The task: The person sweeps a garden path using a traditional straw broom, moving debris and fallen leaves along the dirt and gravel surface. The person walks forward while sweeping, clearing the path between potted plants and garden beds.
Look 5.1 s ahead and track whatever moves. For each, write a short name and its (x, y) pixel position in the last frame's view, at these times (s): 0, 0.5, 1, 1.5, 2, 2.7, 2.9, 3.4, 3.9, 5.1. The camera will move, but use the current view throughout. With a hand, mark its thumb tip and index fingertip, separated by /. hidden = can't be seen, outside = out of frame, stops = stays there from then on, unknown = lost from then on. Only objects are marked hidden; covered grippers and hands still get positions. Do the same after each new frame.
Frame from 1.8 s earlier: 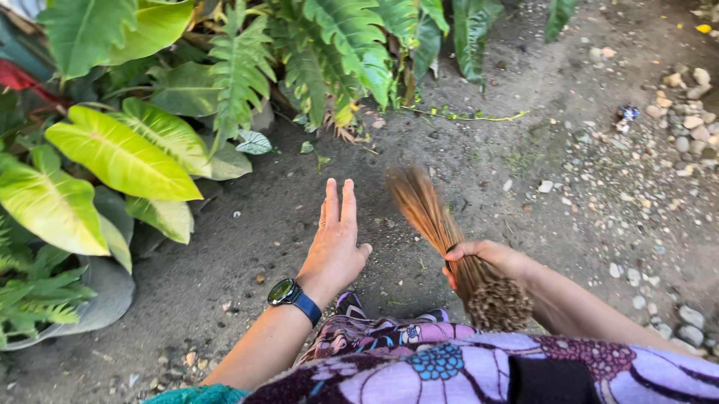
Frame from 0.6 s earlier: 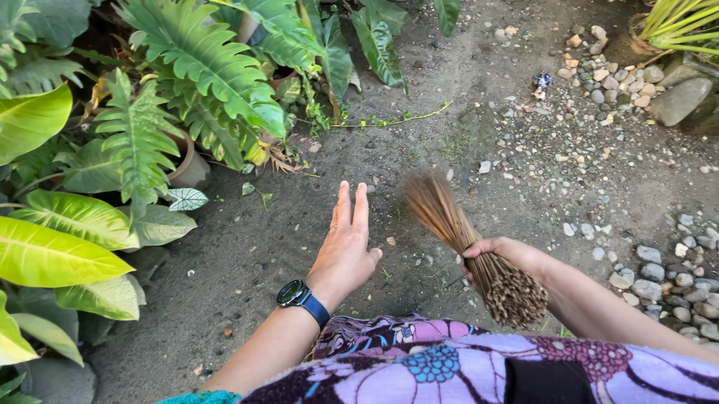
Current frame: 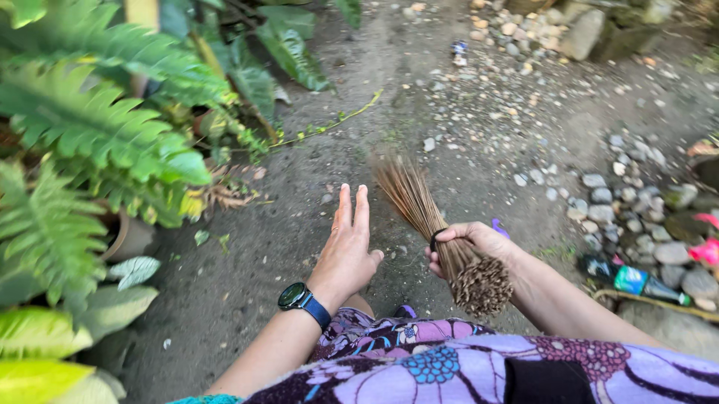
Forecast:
straw hand broom: (443, 239) (441, 244) (428, 214) (429, 194) (478, 233) (598, 229) (588, 200) (666, 221) (663, 188) outside
left hand: (379, 258)/(359, 185) (384, 190)/(392, 119) (367, 161)/(383, 95) (370, 145)/(385, 93) (424, 143)/(443, 96) (544, 119)/(563, 75) (557, 124)/(572, 79) (600, 128)/(617, 86) (613, 136)/(633, 96) (695, 72)/outside
right hand: (442, 238)/(432, 245) (439, 222)/(430, 232) (431, 195)/(422, 205) (430, 191)/(416, 196) (474, 204)/(472, 209) (590, 209)/(592, 214) (585, 187)/(572, 197) (659, 204)/(646, 209) (675, 184)/(649, 190) outside/(709, 157)

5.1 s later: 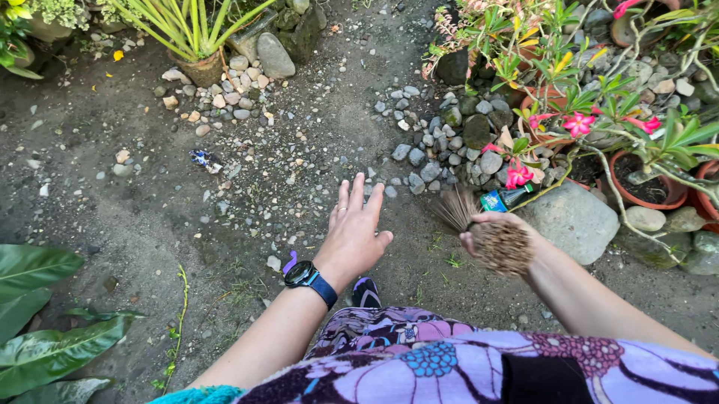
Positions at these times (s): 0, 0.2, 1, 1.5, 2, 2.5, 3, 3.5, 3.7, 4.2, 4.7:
straw hand broom: (485, 233) (508, 232) (470, 224) (450, 209) (399, 208) (436, 151) (463, 90) (435, 87) (441, 85) (459, 41) (402, 47)
left hand: (388, 237)/(378, 185) (376, 237)/(366, 185) (374, 221)/(365, 172) (367, 212)/(357, 164) (345, 197)/(333, 153) (358, 159)/(345, 118) (375, 106)/(354, 72) (378, 88)/(354, 56) (382, 81)/(356, 49) (385, 55)/(363, 22) (338, 3)/outside
right hand: (472, 216)/(465, 228) (519, 223)/(499, 240) (459, 210)/(459, 216) (454, 203)/(446, 210) (403, 201)/(391, 218) (420, 141)/(421, 143) (458, 87)/(452, 101) (438, 79)/(434, 98) (426, 80)/(430, 89) (462, 36)/(455, 53) (388, 49)/(390, 59)

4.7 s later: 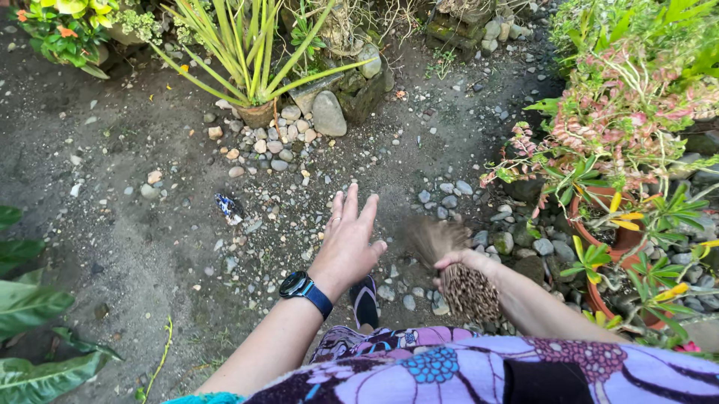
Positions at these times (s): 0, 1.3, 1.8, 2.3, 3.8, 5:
straw hand broom: (457, 269) (447, 143) (458, 120) (502, 76) outside outside
left hand: (382, 247)/(372, 197) (343, 121)/(337, 77) (377, 65)/(372, 25) (413, 34)/outside outside outside
right hand: (438, 266)/(437, 276) (450, 135)/(441, 151) (455, 116)/(451, 128) (492, 72)/(490, 85) outside outside

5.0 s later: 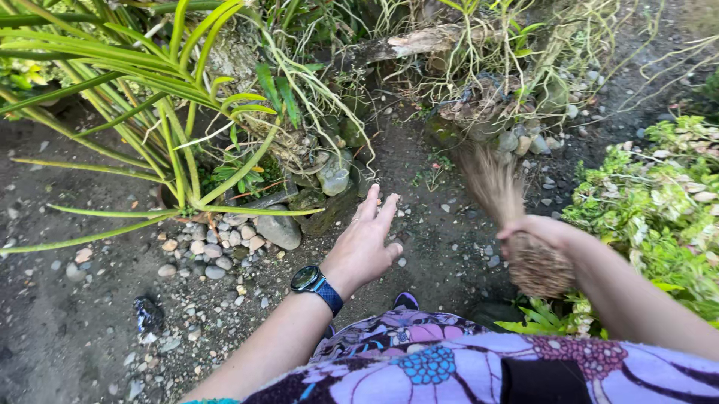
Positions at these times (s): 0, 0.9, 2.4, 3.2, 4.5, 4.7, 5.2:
straw hand broom: (519, 230) (448, 260) (437, 286) (307, 339) outside outside outside
left hand: (399, 250)/(393, 194) (354, 276)/(329, 223) (332, 308)/(301, 260) (213, 365)/(186, 315) outside/(95, 387) outside outside
right hand: (500, 237)/(502, 243) (452, 280)/(442, 261) (442, 304)/(433, 265) (302, 333)/(309, 347) (181, 398)/outside (161, 395)/outside outside

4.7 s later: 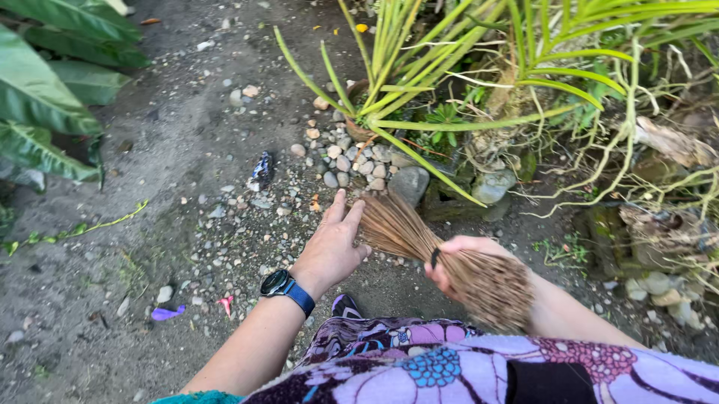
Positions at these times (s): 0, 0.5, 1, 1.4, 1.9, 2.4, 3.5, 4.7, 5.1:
straw hand broom: (443, 257) (391, 244) (318, 240) (311, 230) (296, 213) (272, 206) (219, 216) (82, 232) (20, 316)
purple plastic scrap: (167, 313) (167, 313) (167, 313) (167, 313) (167, 313) (167, 313) (167, 313) (167, 313) outside
fallen pink flower: (226, 303) (226, 303) (226, 303) (226, 303) (226, 303) (226, 303) (148, 286) (177, 153) (177, 153)
left hand: (368, 252)/(359, 199) (313, 258)/(299, 208) (275, 274)/(253, 221) (254, 279)/(229, 231) (242, 281)/(214, 236) (216, 291)/(177, 257) (207, 268)/(149, 274) (82, 311)/(0, 332) outside
right hand: (446, 248)/(433, 269) (400, 232)/(387, 256) (311, 227)/(306, 246) (298, 230)/(302, 240) (297, 211)/(298, 222) (274, 200)/(278, 220) (207, 219)/(223, 227) (54, 242)/(75, 255) outside/(20, 331)

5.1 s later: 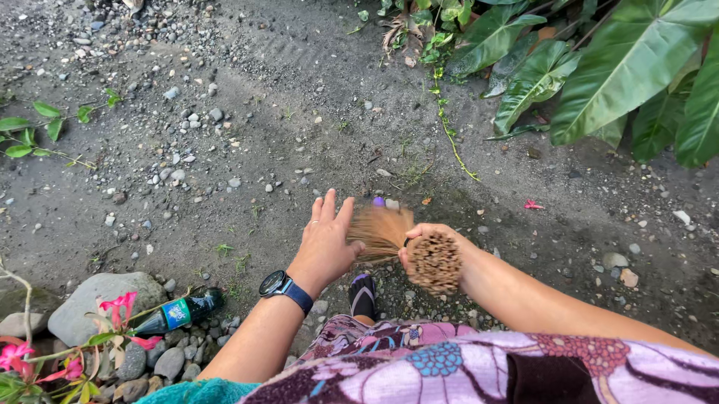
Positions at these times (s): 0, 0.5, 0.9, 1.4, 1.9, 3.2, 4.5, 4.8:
straw hand broom: (411, 247) (394, 197) (369, 180) (383, 175) (452, 174) (407, 39) outside (412, 4)
purple plastic scrap: (379, 202) (362, 147) (431, 139) (431, 139) (472, 130) (492, 41) hidden hidden
left hand: (361, 249)/(348, 197) (339, 200)/(331, 153) (323, 186)/(316, 143) (320, 182)/(316, 140) (354, 162)/(351, 121) (372, 39)/outside outside outside
right hand: (407, 229)/(398, 246) (394, 187)/(383, 205) (365, 162)/(361, 173) (376, 164)/(373, 170) (449, 158)/(441, 164) (409, 25)/(401, 40) outside outside/(407, 1)

